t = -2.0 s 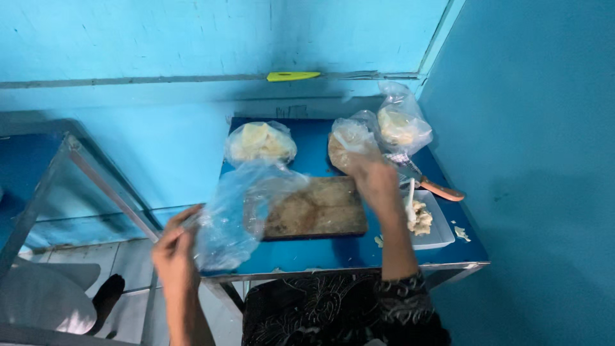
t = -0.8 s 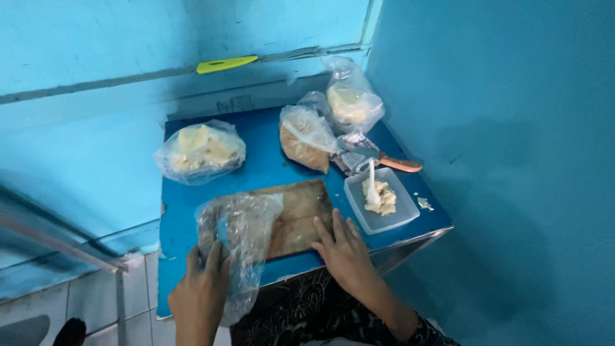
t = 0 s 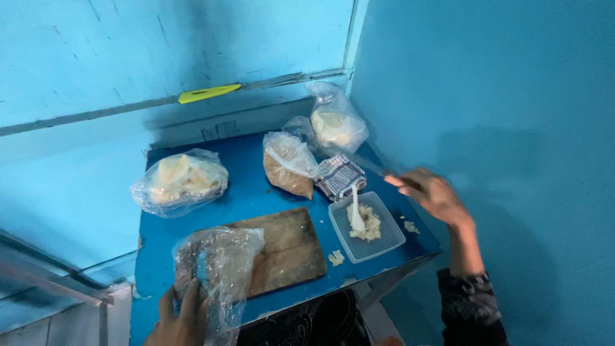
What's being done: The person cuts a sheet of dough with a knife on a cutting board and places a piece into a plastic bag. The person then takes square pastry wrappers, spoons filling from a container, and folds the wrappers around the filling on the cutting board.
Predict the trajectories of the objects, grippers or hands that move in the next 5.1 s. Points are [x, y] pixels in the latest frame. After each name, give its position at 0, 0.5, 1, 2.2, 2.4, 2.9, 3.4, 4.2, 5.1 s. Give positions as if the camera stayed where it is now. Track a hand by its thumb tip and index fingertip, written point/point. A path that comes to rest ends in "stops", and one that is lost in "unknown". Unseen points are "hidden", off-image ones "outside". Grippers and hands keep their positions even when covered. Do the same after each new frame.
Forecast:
empty clear plastic bag: [221, 274] [222, 277] [222, 278] [223, 278] [222, 278] [222, 272] [223, 264] [129, 303] [112, 304]
wooden cutting board: [259, 255] [259, 255] [259, 255] [259, 255] [259, 255] [259, 244] [259, 238] [254, 242] [254, 242]
knife with wooden handle: [382, 172] [377, 203] [353, 202] stops
checkered cloth: [339, 177] [339, 177] [339, 177] [335, 99] [336, 115] stops
plastic bag of brown filling: [290, 165] [290, 165] [290, 165] [290, 165] [290, 165] [294, 170] [303, 172] stops
square plastic container of filling with spoon: [366, 227] [366, 227] [366, 227] [366, 227] [366, 227] [366, 227] [366, 227] [350, 224] [357, 228]
left hand: [207, 301]/[193, 281] [208, 304]/[195, 283] [209, 302]/[194, 283] [208, 300]/[194, 281] [209, 300]/[192, 281] [233, 297]/[192, 275] [232, 288]/[196, 267] [97, 329]/[83, 309] [148, 332]/[141, 308]
right hand: [399, 193]/[396, 181] [389, 210]/[398, 213] [361, 169]/[364, 164] [335, 108]/[338, 93] [291, 149]/[300, 109] [294, 183]/[289, 142] [363, 233]/[354, 175] [327, 259]/[331, 228] [391, 217]/[394, 196]

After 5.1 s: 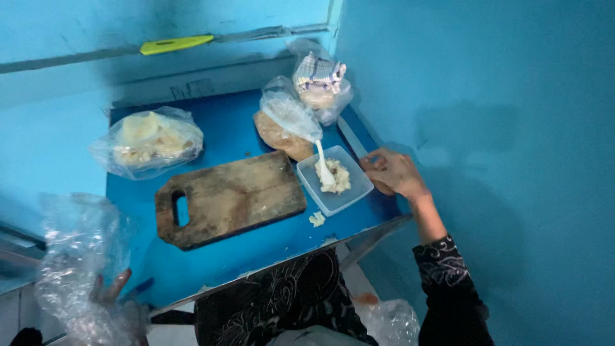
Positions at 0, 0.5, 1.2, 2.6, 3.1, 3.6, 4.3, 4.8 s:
empty clear plastic bag: [85, 264] [104, 267] [129, 275] [239, 164] [226, 136] [214, 131] [200, 123] [207, 123]
small dough scrap: [317, 219] [317, 219] [312, 231] hidden hidden hidden hidden hidden
left hand: [126, 291]/[117, 268] [134, 292]/[136, 270] [139, 305]/[130, 283] [176, 221]/[122, 197] [153, 157]/[150, 147] [184, 113]/[159, 102] [153, 121]/[164, 112] [187, 141]/[154, 94]
right hand: [370, 174]/[373, 155] [401, 198]/[399, 193] [321, 242]/[311, 225] [265, 156]/[264, 143] [232, 178]/[245, 111] [247, 107]/[253, 89] [236, 106]/[225, 88] [234, 106]/[228, 106]

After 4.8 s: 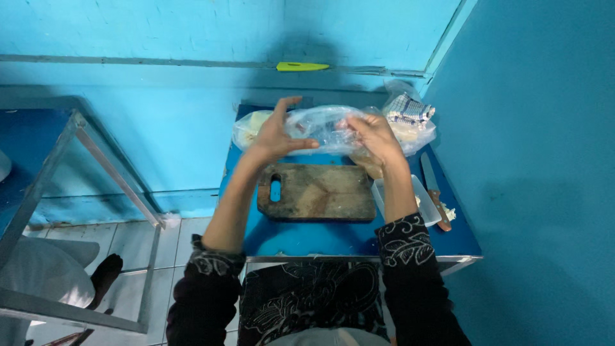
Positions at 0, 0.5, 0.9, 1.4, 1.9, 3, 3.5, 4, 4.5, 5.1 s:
empty clear plastic bag: [324, 130] [314, 137] [328, 135] [317, 143] [311, 141] [320, 147] [321, 142] [323, 147] [321, 142] [315, 141]
plastic bag of brown filling: [366, 159] [366, 159] [366, 159] [366, 159] [366, 159] [366, 159] [366, 159] [366, 159] [366, 159] [381, 143]
left hand: [308, 139]/[297, 101] [281, 131]/[279, 105] [317, 139]/[298, 107] [336, 169]/[335, 156] [329, 150]/[317, 147] [328, 167]/[329, 149] [323, 148]/[338, 124] [321, 150]/[329, 129] [322, 156]/[326, 154] [348, 155]/[356, 147]
right hand: [346, 122]/[340, 122] [338, 137]/[340, 115] [350, 115]/[354, 110] [339, 129]/[347, 129] [323, 135]/[328, 123] [385, 177]/[381, 163] [450, 203]/[449, 194] [320, 174]/[325, 167] [386, 178]/[389, 172] [382, 143]/[382, 130]

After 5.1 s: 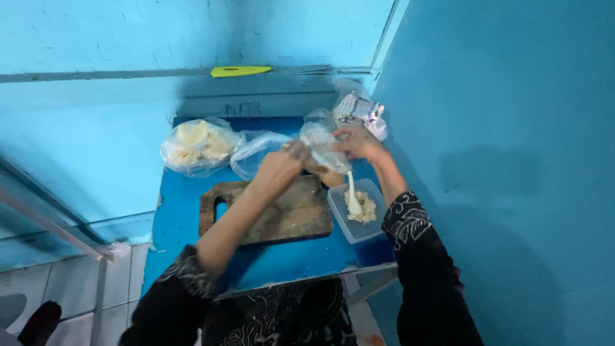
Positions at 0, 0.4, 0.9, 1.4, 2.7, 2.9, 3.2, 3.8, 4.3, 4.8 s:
left hand: [293, 166]/[301, 156] [314, 160]/[321, 152] [332, 151]/[334, 143] [313, 166]/[323, 159] [312, 190]/[326, 175] [313, 192]/[324, 177] [324, 191]/[324, 177] [317, 159]/[329, 147] [307, 166]/[312, 158] [305, 168]/[306, 154]
right hand: [327, 149]/[328, 135] [329, 145]/[332, 144] [345, 120]/[339, 122] [337, 117]/[342, 119] [336, 137]/[321, 125] [320, 137]/[311, 127] [332, 137]/[326, 129] [347, 161]/[345, 157] [345, 169]/[341, 166] [337, 146]/[326, 128]

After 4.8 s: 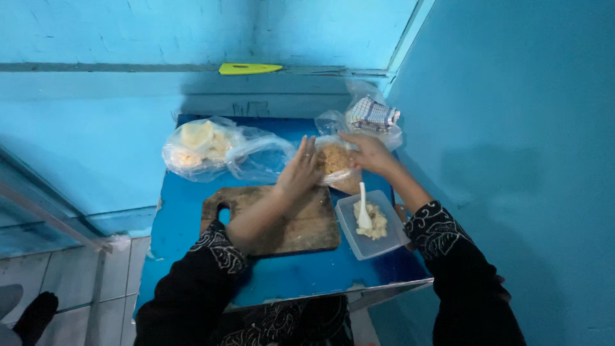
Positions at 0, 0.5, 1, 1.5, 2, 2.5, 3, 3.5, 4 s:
plastic bag of pastry wrappers: [201, 148] [201, 148] [201, 148] [201, 148] [201, 148] [193, 145] [192, 134] [192, 144] [195, 152]
stack of square pastry wrappers: hidden hidden hidden hidden hidden hidden hidden [199, 159] [338, 228]
left hand: [313, 176]/[315, 161] [330, 182]/[331, 170] [318, 179]/[321, 176] [235, 239]/[222, 218] [230, 256]/[218, 233] [192, 211]/[154, 176] [185, 142]/[148, 106] [180, 154]/[173, 135] [257, 171]/[260, 159]
right hand: [349, 154]/[338, 134] [356, 177]/[350, 142] [368, 160]/[367, 145] [339, 258]/[338, 226] [287, 268]/[289, 237] [192, 162]/[184, 154] [181, 142]/[179, 136] [196, 148]/[202, 146] [352, 227]/[346, 217]

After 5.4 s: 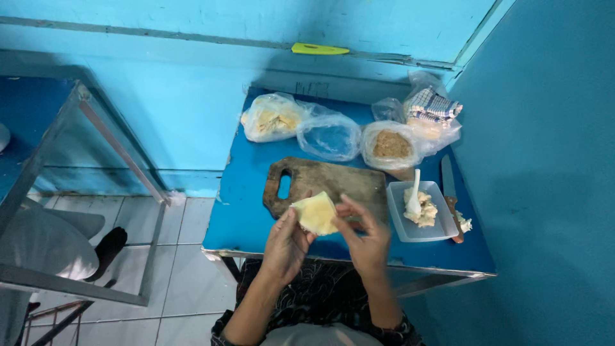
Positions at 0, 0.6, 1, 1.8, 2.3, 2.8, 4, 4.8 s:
stack of square pastry wrappers: [316, 213] [299, 217] [267, 200] [293, 210] [303, 218] [298, 222] [287, 218] [279, 218]
square pastry wrapper: hidden hidden hidden hidden hidden [329, 213] [317, 204] [317, 204]
square pastry wrapper: hidden hidden hidden hidden hidden hidden [346, 204] [319, 202]
left hand: [291, 209]/[310, 196] [298, 225]/[296, 207] [262, 201]/[256, 183] [284, 220]/[280, 188] [301, 222]/[290, 195] [293, 219]/[288, 199] [273, 218]/[270, 198] [273, 231]/[258, 197]
right hand: [339, 217]/[346, 198] [314, 232]/[313, 218] [315, 228]/[318, 196] [325, 226]/[326, 203] [320, 214]/[314, 212] [343, 207]/[340, 204] [355, 206]/[353, 201] [319, 222]/[322, 208]

